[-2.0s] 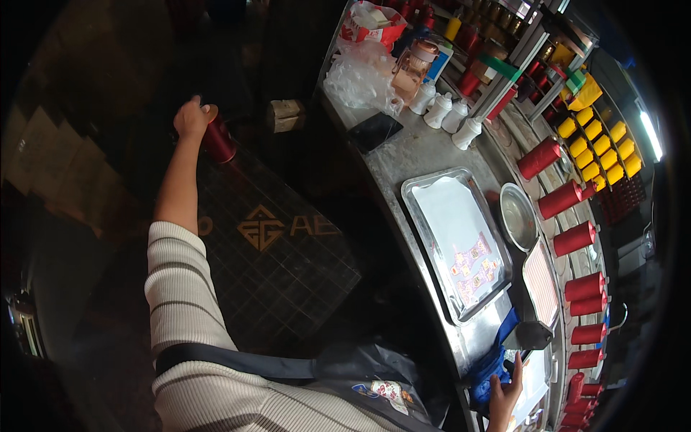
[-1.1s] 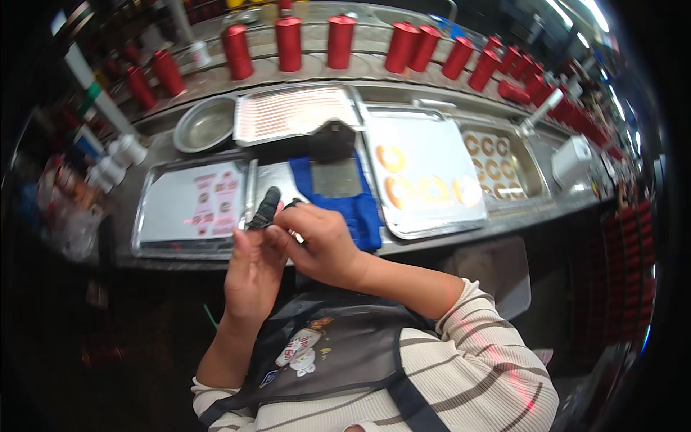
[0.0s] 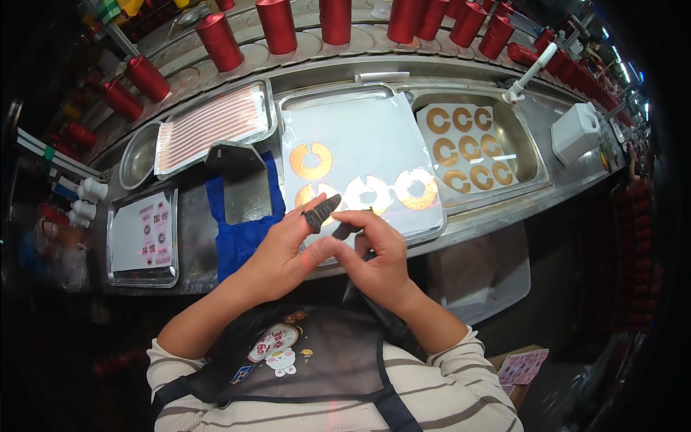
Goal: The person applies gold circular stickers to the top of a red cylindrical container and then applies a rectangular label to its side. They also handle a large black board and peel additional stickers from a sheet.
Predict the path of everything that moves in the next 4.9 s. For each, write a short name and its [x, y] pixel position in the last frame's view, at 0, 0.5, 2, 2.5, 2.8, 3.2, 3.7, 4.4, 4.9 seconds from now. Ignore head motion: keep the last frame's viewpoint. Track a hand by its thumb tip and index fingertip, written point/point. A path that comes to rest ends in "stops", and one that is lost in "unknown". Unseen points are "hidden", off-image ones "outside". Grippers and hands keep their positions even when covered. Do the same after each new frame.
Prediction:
sheet with four gold ring stickers: [358, 162] [358, 162] [358, 162] [358, 162] [358, 162] [358, 162] [360, 165] [454, 197] [500, 235]
sheet with nine gold ring stickers: [468, 148] [468, 148] [466, 161] [462, 154] [456, 142] [452, 111] [445, 78] [466, 79] [391, 148]
small blue squeegee: [354, 279] [470, 261] [465, 280] [457, 280] [454, 278] [436, 244] [435, 224] [514, 253] [541, 281]
left hand: [330, 236]/[333, 209] [408, 132]/[403, 126] [439, 137]/[431, 133] [438, 128]/[434, 126] [442, 112]/[437, 112] [440, 78]/[436, 80] [405, 38]/[410, 40] [444, 8]/[449, 10] [318, 176]/[320, 163]
right hand: [336, 243]/[340, 220] [483, 225]/[483, 218] [472, 250]/[472, 244] [463, 247]/[463, 240] [461, 243]/[460, 237] [439, 203]/[447, 186] [425, 187]/[424, 182] [512, 228]/[508, 221] [547, 260]/[544, 249]

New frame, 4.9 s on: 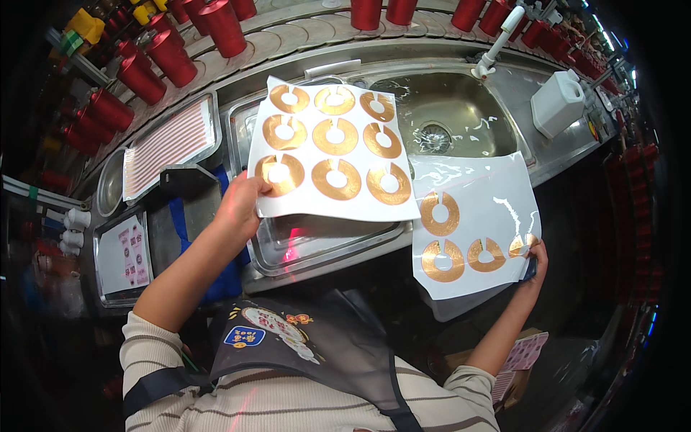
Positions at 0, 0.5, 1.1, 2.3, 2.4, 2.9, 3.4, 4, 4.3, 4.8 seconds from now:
sheet with four gold ring stickers: [475, 225] [478, 219] [480, 223] [472, 185] [427, 166] [327, 160] [303, 169] [308, 173] stops
sheet with nine gold ring stickers: [335, 146] [309, 174] [306, 165] [267, 180] [267, 180] [267, 180] hidden hidden hidden hidden
small blue squeegee: [529, 269] [532, 266] [531, 270] [535, 268] [507, 241] [419, 199] [441, 216] [468, 295] [434, 330] [443, 356]
left hand: [267, 184]/[271, 169] [267, 231]/[262, 215] [262, 224]/[254, 208] [377, 232]/[380, 236] [326, 220]/[334, 226] [262, 205]/[272, 206] [251, 223]/[241, 224] [192, 252]/[191, 244] [161, 246]/[167, 247] [182, 231]/[182, 212]
right hand: [534, 246]/[530, 234] [534, 246]/[528, 235] [535, 249]/[529, 238] [550, 233]/[548, 219] [521, 201]/[517, 188] [400, 161]/[394, 157] [432, 170]/[432, 154] [473, 256]/[473, 247] [453, 292]/[455, 287] [466, 346]/[470, 346]

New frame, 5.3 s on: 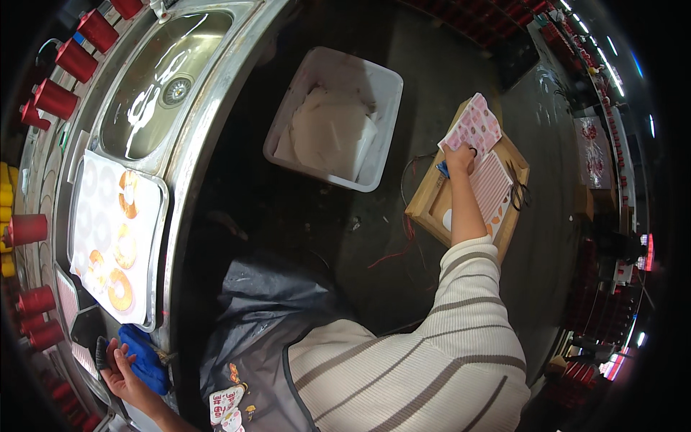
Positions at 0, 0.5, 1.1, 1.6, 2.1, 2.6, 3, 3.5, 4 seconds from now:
small blue squeegee: [444, 170] [459, 172] [454, 178] [462, 179] [459, 175] [458, 177] [456, 176] [462, 181] [460, 185]
left hand: [113, 351]/[107, 342] [109, 336]/[104, 328] [111, 332]/[107, 324] [113, 331]/[108, 322] [115, 334]/[111, 326] [114, 331]/[110, 323] [114, 330]/[110, 322] [110, 323]/[105, 314] [108, 319]/[103, 310]
right hand: [443, 145]/[461, 146] [475, 149]/[477, 154] [447, 152]/[465, 146] [470, 152]/[474, 153] [460, 148]/[465, 150] [454, 150]/[462, 148] [455, 147]/[463, 148] [467, 152]/[471, 157] [457, 155]/[463, 151]

